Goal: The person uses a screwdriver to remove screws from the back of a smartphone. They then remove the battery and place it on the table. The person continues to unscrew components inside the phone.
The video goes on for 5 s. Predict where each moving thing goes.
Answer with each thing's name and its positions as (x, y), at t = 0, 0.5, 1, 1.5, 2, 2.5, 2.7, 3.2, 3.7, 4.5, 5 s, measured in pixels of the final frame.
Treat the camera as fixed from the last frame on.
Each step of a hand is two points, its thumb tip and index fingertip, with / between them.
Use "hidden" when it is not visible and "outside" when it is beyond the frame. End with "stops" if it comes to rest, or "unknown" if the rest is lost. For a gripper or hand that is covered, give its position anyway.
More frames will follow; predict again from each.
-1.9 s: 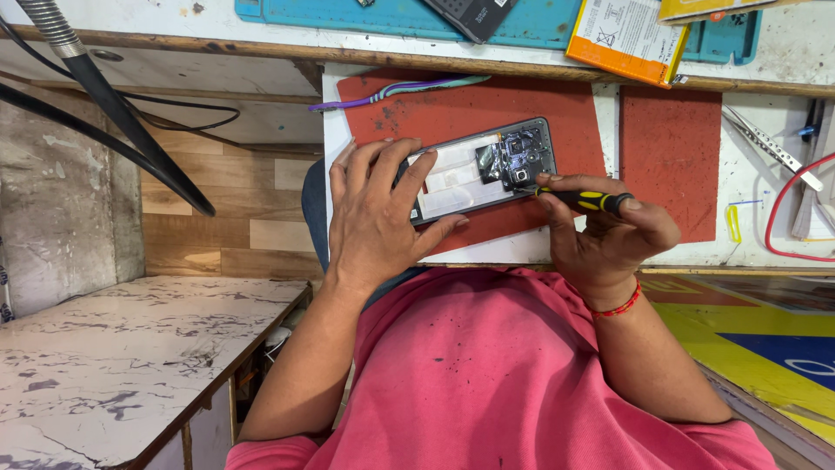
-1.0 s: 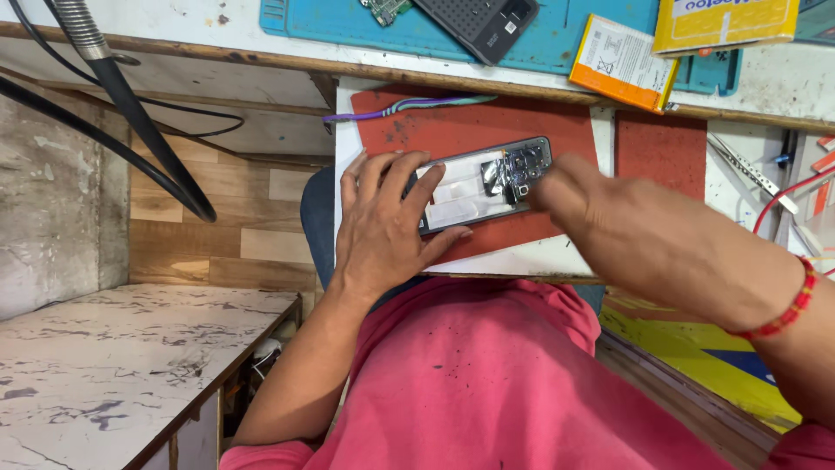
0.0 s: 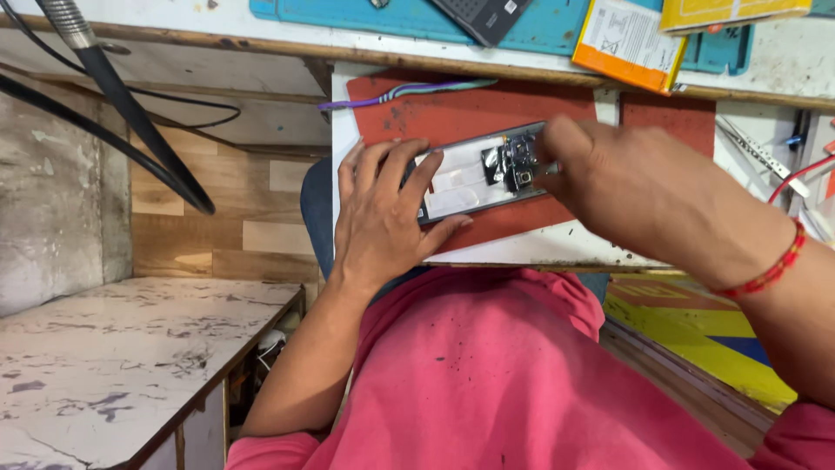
black and yellow screwdriver: (548, 170) (541, 191) hidden hidden hidden hidden hidden (704, 155) (660, 213) (642, 205) hidden
white, yellow and orange phone battery: (631, 43) (631, 43) (631, 43) (631, 43) (631, 43) (640, 44) (646, 65) (621, 144) (545, 207) (581, 195) (580, 189)
left hand: (467, 224)/(434, 157) (468, 224)/(432, 159) (465, 228)/(437, 171) (464, 226)/(432, 177) (461, 226)/(431, 172) (464, 228)/(434, 173) (465, 227)/(434, 173) (465, 226)/(436, 173) (459, 216)/(453, 168) (514, 174)/(515, 162) (519, 170)/(531, 134)
right hand: (554, 179)/(564, 149) (543, 190)/(537, 162) outside outside (593, 110)/(611, 73) (646, 95)/(639, 73) (684, 89)/(678, 77) (653, 141)/(656, 126) (566, 228)/(569, 228) (611, 214)/(602, 205) (562, 246)/(606, 187)

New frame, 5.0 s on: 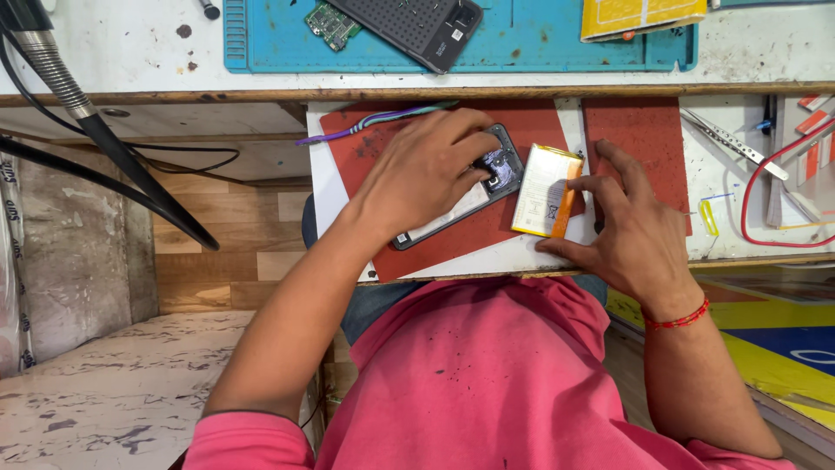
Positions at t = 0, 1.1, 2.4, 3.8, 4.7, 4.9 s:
opened smartphone: (453, 191) (442, 188) (423, 196) (431, 195) (499, 179) (457, 191)
black and yellow screwdriver: hidden (522, 243) (487, 238) (496, 236) (567, 219) (586, 187)
white, yellow and orange phone battery: (547, 192) (462, 238) (411, 229) (422, 222) (532, 203) (551, 206)
left hand: (486, 179)/(492, 143) (419, 192)/(419, 174) (402, 203)/(409, 183) (406, 197)/(415, 177) (510, 189)/(492, 163) (452, 186)/(450, 157)
right hand: (545, 248)/(581, 185) (478, 281)/(509, 165) (439, 267)/(452, 164) (454, 247)/(462, 191) (537, 192)/(517, 151) (551, 189)/(532, 145)

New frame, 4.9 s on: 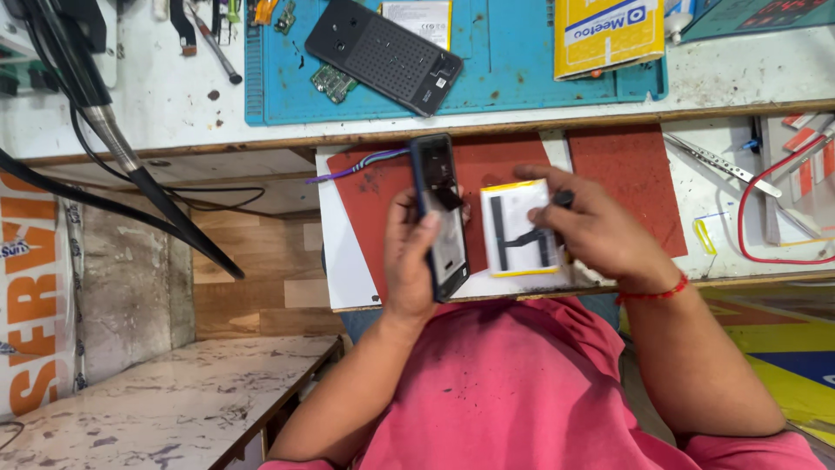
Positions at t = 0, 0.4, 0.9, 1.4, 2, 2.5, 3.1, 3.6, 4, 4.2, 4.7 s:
opened smartphone: (441, 217) (418, 238) (419, 240) (419, 233) stops
black and yellow screwdriver: (564, 209) (562, 206) (559, 201) (505, 234) (500, 241) (480, 237) (486, 244) (468, 246) (478, 243) (471, 239) (454, 229)
white, yellow and orange phone battery: (519, 228) (526, 214) (473, 213) stops
left hand: (436, 213)/(434, 186) (405, 220)/(414, 197) (434, 223)/(428, 174) (446, 262)/(420, 192) stops
right hand: (530, 211)/(513, 172) (543, 175)/(558, 149) (553, 209)/(552, 189) (502, 235)/(508, 225) (498, 244)/(501, 234) (483, 243)/(488, 233) (487, 253)/(500, 244) (482, 251)/(493, 243) (479, 246)/(492, 239) (483, 258)/(457, 244) (459, 237)/(467, 209)

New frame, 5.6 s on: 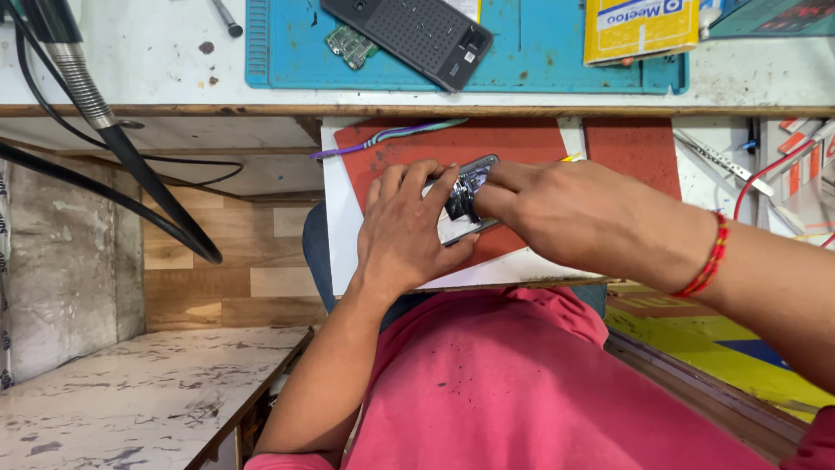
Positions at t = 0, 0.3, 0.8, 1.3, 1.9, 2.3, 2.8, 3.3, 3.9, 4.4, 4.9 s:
black and yellow screwdriver: hidden hidden (558, 199) (559, 199) (535, 195) (526, 197) (524, 201) (540, 162) (540, 161) (515, 168) (518, 160)
right hand: (508, 226)/(507, 198) (501, 213)/(503, 184) (562, 207)/(565, 189) (563, 206)/(569, 191) (550, 207)/(549, 187) (552, 201)/(550, 183) (551, 201)/(551, 188) (542, 169)/(551, 151) (541, 168)/(553, 151) (527, 171)/(549, 149) (536, 165)/(550, 150)

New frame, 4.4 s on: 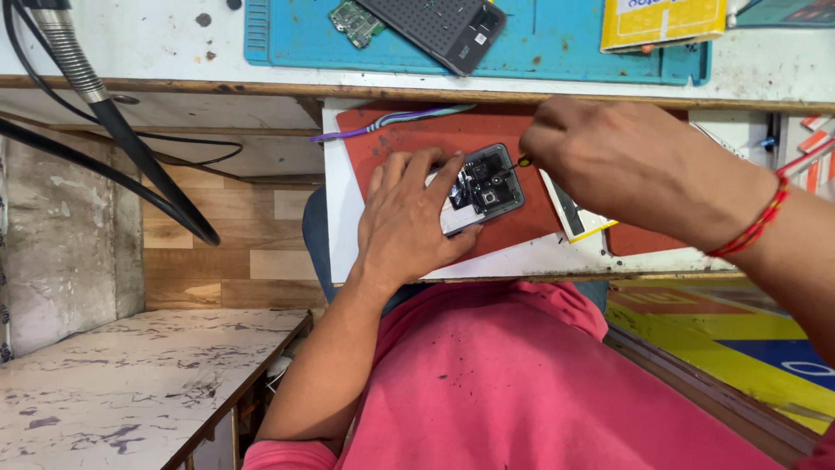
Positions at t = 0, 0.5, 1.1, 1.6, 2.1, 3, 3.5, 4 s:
black and yellow screwdriver: (527, 161) (531, 152) (529, 153) (537, 147) (548, 140) (546, 127) stops
right hand: (540, 164)/(564, 142) (549, 158)/(564, 142) (550, 161)/(537, 145) (548, 161)/(554, 143) (554, 145)/(560, 131) (547, 132)/(560, 118) (550, 131)/(560, 117) (543, 129)/(575, 111)

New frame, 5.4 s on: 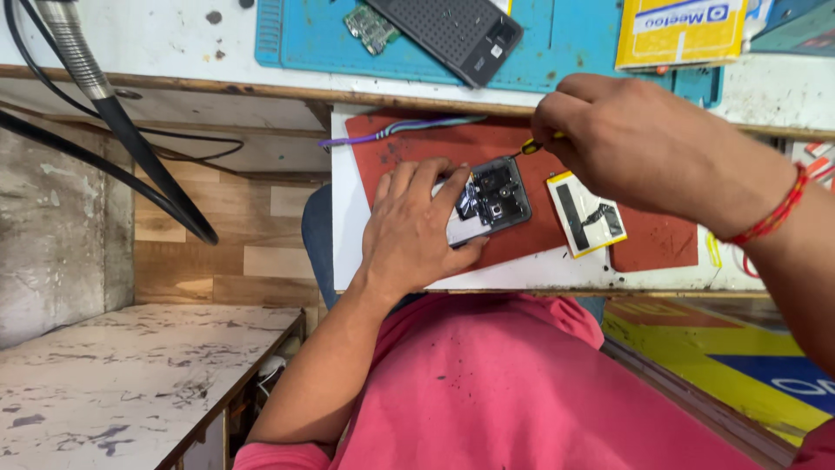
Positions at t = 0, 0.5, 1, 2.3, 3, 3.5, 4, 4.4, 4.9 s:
opened smartphone: (461, 210) (459, 209) (459, 210) (461, 211) (461, 213) (459, 213) (458, 212) (458, 219) (509, 219)
black and yellow screwdriver: (540, 142) (520, 157) (521, 162) (490, 170) (495, 167) (500, 170) (593, 167) (636, 151) (636, 151)
left hand: (479, 243)/(467, 169) (478, 243)/(464, 167) (478, 243)/(464, 168) (480, 242)/(467, 170) (482, 241)/(469, 170) (477, 242)/(464, 170) (456, 254)/(421, 189) (435, 219)/(432, 195) (504, 275)/(514, 253)
right hand: (549, 147)/(558, 127) (522, 166)/(535, 143) (522, 171)/(533, 147) (511, 158)/(516, 142) (519, 150)/(520, 128) (519, 168)/(519, 143) (600, 173)/(611, 165) (577, 211)/(582, 184) (576, 168)/(547, 143)

